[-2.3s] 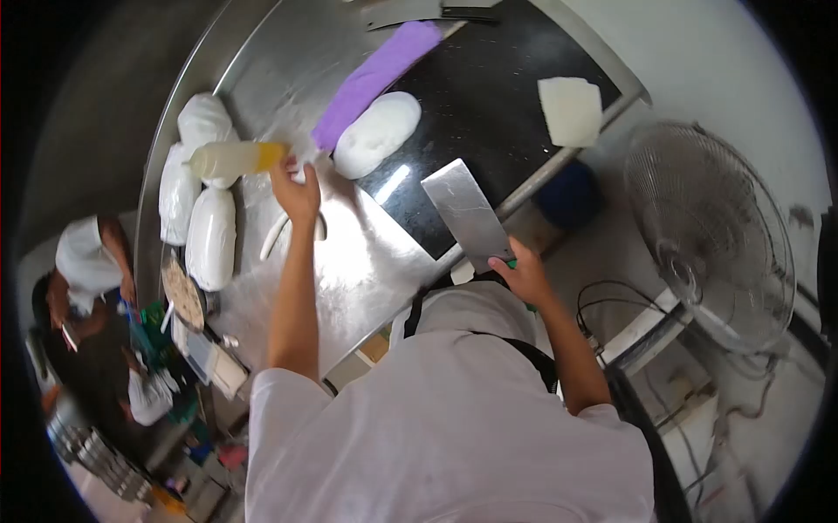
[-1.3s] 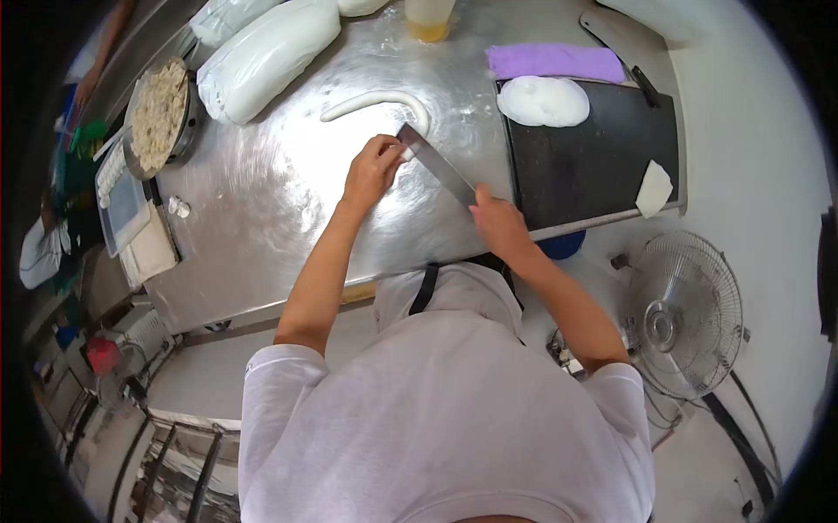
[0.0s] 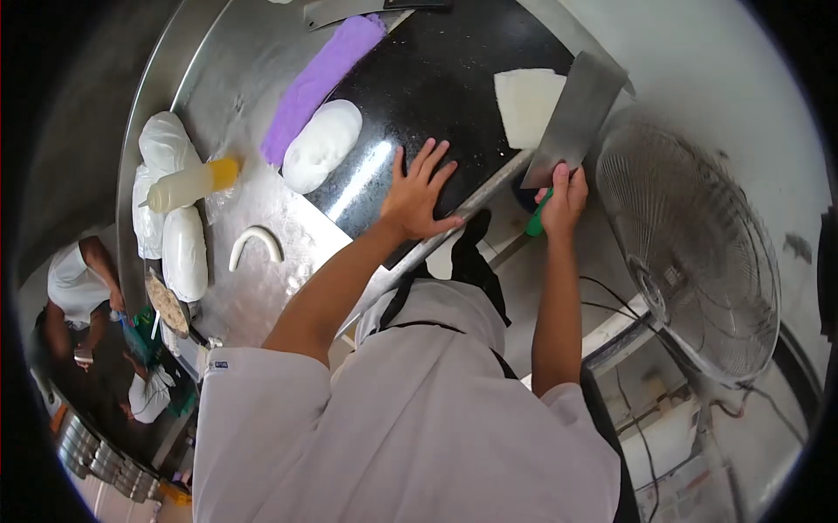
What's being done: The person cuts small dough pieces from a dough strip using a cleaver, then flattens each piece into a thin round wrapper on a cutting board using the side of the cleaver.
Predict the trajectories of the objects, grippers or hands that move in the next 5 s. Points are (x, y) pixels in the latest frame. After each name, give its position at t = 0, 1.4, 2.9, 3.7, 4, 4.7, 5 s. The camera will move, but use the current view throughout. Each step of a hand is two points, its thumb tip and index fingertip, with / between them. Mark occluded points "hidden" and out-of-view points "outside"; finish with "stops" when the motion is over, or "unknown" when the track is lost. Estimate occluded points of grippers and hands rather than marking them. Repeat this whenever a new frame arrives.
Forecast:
green-handled cleaver: (572, 124) (416, 244) (423, 239) (431, 211) (443, 184) (448, 193) (440, 206)
left hand: (461, 220)/(452, 162) (439, 229)/(444, 181) (447, 241)/(485, 195) (456, 215)/(467, 155) (470, 183)/(474, 119) (479, 196)/(488, 133) (469, 209)/(482, 143)
right hand: (564, 162)/(553, 161) (421, 275)/(446, 248) (413, 262)/(450, 236) (434, 258)/(464, 222) (452, 228)/(484, 191) (452, 238)/(483, 205) (441, 243)/(472, 212)

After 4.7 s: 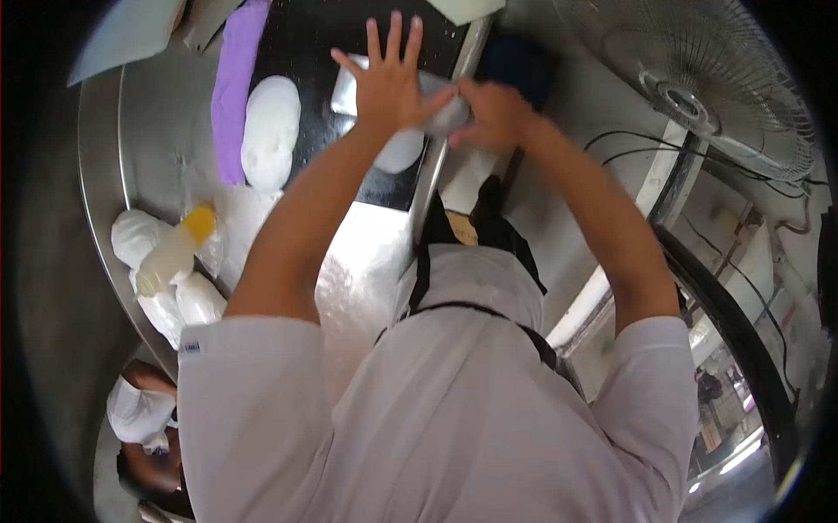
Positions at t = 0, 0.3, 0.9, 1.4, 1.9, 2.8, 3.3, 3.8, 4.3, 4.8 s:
green-handled cleaver: (419, 101) (418, 117) (412, 87) (430, 63) (431, 166) (422, 144) (447, 110) (428, 88) (362, 37) (354, 41)
small dough piece / round wrapper: (399, 149) (399, 149) (399, 149) (399, 149) (381, 181) (366, 167) (298, 70) (272, 98) hidden hidden
stack of round white wrappers: (270, 132) (270, 132) (270, 132) (270, 132) (270, 132) (270, 132) (270, 132) (270, 132) (261, 139) (252, 150)
left hand: (453, 88)/(421, 21) (450, 104)/(421, 31) (432, 88)/(428, 11) (433, 52)/outside (387, 133)/(397, 131) (365, 141)/(387, 125) (285, 81)/(265, 64) (238, 137)/(215, 142) (267, 176)/(259, 190) (256, 172)/(259, 181)
right hand: (450, 144)/(463, 96) (441, 154)/(456, 108) (431, 138)/(455, 90) (447, 63)/(458, 41) (435, 208)/(449, 178) (443, 169)/(443, 136) (495, 144)/(491, 121) (484, 109)/(490, 92) (409, 71)/(419, 57) (401, 68)/(408, 57)

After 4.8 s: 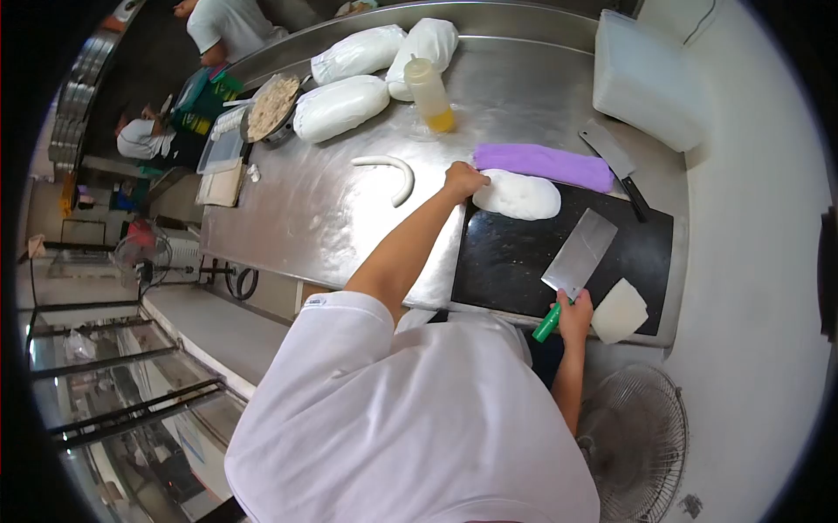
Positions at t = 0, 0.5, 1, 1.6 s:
stack of round white wrappers: (517, 195) (519, 197) (523, 194) (270, 186)
left hand: (485, 180)/(476, 181) (498, 175)/(490, 176) (518, 186)/(508, 172) (285, 182)/(279, 178)

